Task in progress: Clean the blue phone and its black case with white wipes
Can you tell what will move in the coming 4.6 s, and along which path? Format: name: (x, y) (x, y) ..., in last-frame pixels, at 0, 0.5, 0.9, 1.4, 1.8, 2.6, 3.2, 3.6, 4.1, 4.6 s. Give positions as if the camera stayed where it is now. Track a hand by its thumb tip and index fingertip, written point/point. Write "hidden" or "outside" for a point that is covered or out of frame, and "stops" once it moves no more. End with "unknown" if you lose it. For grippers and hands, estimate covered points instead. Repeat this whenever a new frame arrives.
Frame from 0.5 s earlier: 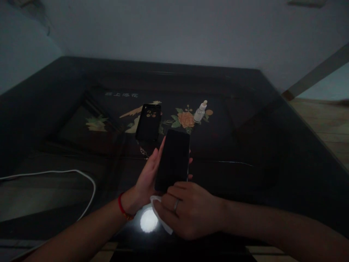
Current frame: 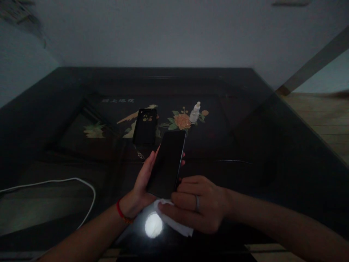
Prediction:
blue smartphone: (167, 164) (173, 166) (173, 164) (173, 167) (174, 166) (175, 166) (175, 167) (175, 166) (166, 160) (167, 159)
white wipe: (176, 223) (184, 217) (179, 215) (184, 163) (182, 143) (173, 167) (182, 151) (192, 144) (199, 168) (180, 206)
left hand: (157, 151)/(171, 145) (158, 153)/(165, 141) (158, 152)/(164, 141) (159, 152)/(168, 141) (156, 154)/(168, 144) (158, 154)/(168, 144) (158, 153)/(168, 144) (158, 152)/(167, 143) (157, 152)/(161, 141) (160, 155)/(162, 144)
right hand: (174, 215)/(163, 207) (183, 200)/(176, 195) (179, 197)/(173, 194) (182, 164)/(175, 160) (177, 153)/(169, 153) (170, 166)/(163, 168) (180, 150)/(173, 149) (190, 144)/(183, 143) (191, 164)/(185, 160) (173, 205)/(160, 204)

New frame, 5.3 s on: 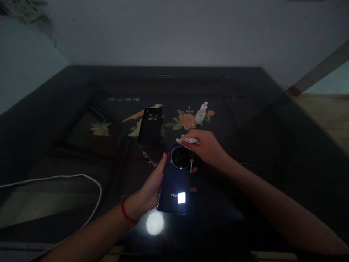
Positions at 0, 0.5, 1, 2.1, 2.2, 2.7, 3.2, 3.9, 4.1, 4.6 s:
blue smartphone: (176, 177) (176, 174) (174, 175) (175, 167) (177, 169) (177, 170) (179, 171) (179, 181) (177, 174) hidden
white wipe: (188, 140) (189, 138) (198, 153) (208, 139) (197, 138) (176, 179) (185, 138) (181, 142) (192, 141) (166, 171)
left hand: (166, 153)/(186, 157) (163, 150)/(178, 146) (161, 149)/(172, 142) (156, 148)/(177, 143) (160, 149)/(179, 145) (161, 151)/(177, 147) (160, 151)/(178, 147) (162, 151)/(183, 149) (158, 150)/(179, 147) unknown
right hand: (181, 142)/(180, 144) (182, 140)/(177, 141) (194, 149)/(186, 149) (197, 142)/(195, 141) (189, 140)/(188, 139) (179, 162)/(175, 163) (179, 139)/(177, 139) (177, 142)/(175, 143) (186, 143)/(184, 142) (163, 170)/(164, 171)

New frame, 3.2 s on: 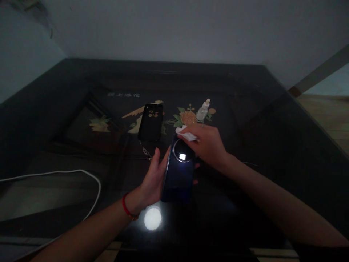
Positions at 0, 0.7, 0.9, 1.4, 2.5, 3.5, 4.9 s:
blue smartphone: (179, 168) (179, 178) (177, 172) hidden (178, 164) (174, 165) (177, 178)
white wipe: (187, 135) (183, 139) (194, 138) (167, 169) (171, 212) (186, 175) (163, 158)
right hand: (180, 136)/(179, 136) (179, 139)/(176, 140) (187, 140)/(185, 139) (164, 167)/(165, 168) (167, 204)/(170, 201) (182, 175)/(181, 175) (163, 154)/(163, 157)

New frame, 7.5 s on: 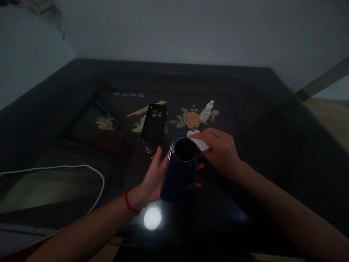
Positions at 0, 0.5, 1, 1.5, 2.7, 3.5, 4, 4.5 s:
white wipe: (198, 142) (186, 171) (189, 141) (186, 144) (186, 147) (179, 159) (188, 148) (194, 149)
right hand: (198, 140)/(191, 138) (188, 165)/(184, 164) (189, 139)/(182, 140) (188, 141)/(181, 142) (183, 144)/(179, 144) (179, 151)/(176, 151) (184, 146)/(180, 145) (190, 151)/(184, 148)

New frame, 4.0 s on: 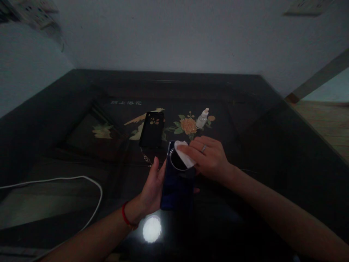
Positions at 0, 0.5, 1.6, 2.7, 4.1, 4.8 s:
blue smartphone: (178, 177) (178, 176) (178, 174) (177, 173) (202, 161) (190, 150)
white wipe: (185, 156) (191, 157) (192, 167) (213, 149) (216, 145) (216, 145)
black phone case with charm strap: (152, 130) (152, 130) (152, 130) (152, 130) (152, 130) (173, 149)
left hand: (161, 157)/(181, 152) (160, 157)/(181, 151) (159, 155)/(180, 151) (158, 155)/(179, 151) (146, 128)/(146, 121) (176, 148)/(174, 137)
right hand: (182, 154)/(178, 153) (187, 159)/(182, 156) (191, 164)/(184, 160) (211, 159)/(208, 138) (214, 153)/(205, 146) (196, 145)/(198, 129)

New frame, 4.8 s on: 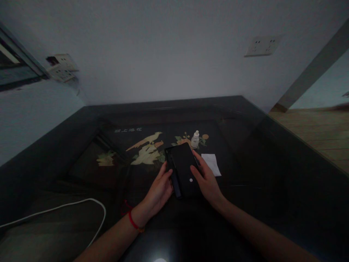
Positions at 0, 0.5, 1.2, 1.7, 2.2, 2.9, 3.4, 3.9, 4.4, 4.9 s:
blue smartphone: (186, 170) (184, 170) (180, 169) (179, 173) (178, 173) (170, 166) (181, 179) (184, 180) (185, 179) (180, 161)
black phone case with charm strap: (171, 170) (171, 170) (179, 170) (179, 174) (178, 175) (170, 167) (180, 180) (184, 182) (185, 181) (180, 163)
left hand: (174, 169)/(171, 159) (177, 171)/(172, 159) (177, 171)/(173, 159) (175, 169)/(174, 161) (180, 172)/(176, 162) (173, 167)/(164, 152) (183, 178)/(179, 159) (186, 183)/(183, 162) (186, 180)/(178, 158) (181, 158)/(176, 147)
right hand: (191, 165)/(192, 150) (189, 167)/(190, 152) (183, 169)/(184, 152) (189, 177)/(186, 150) (187, 176)/(185, 150) (180, 188)/(182, 188) (193, 156)/(186, 155) (193, 157)/(189, 160) (195, 154)/(192, 148) (187, 171)/(187, 155)

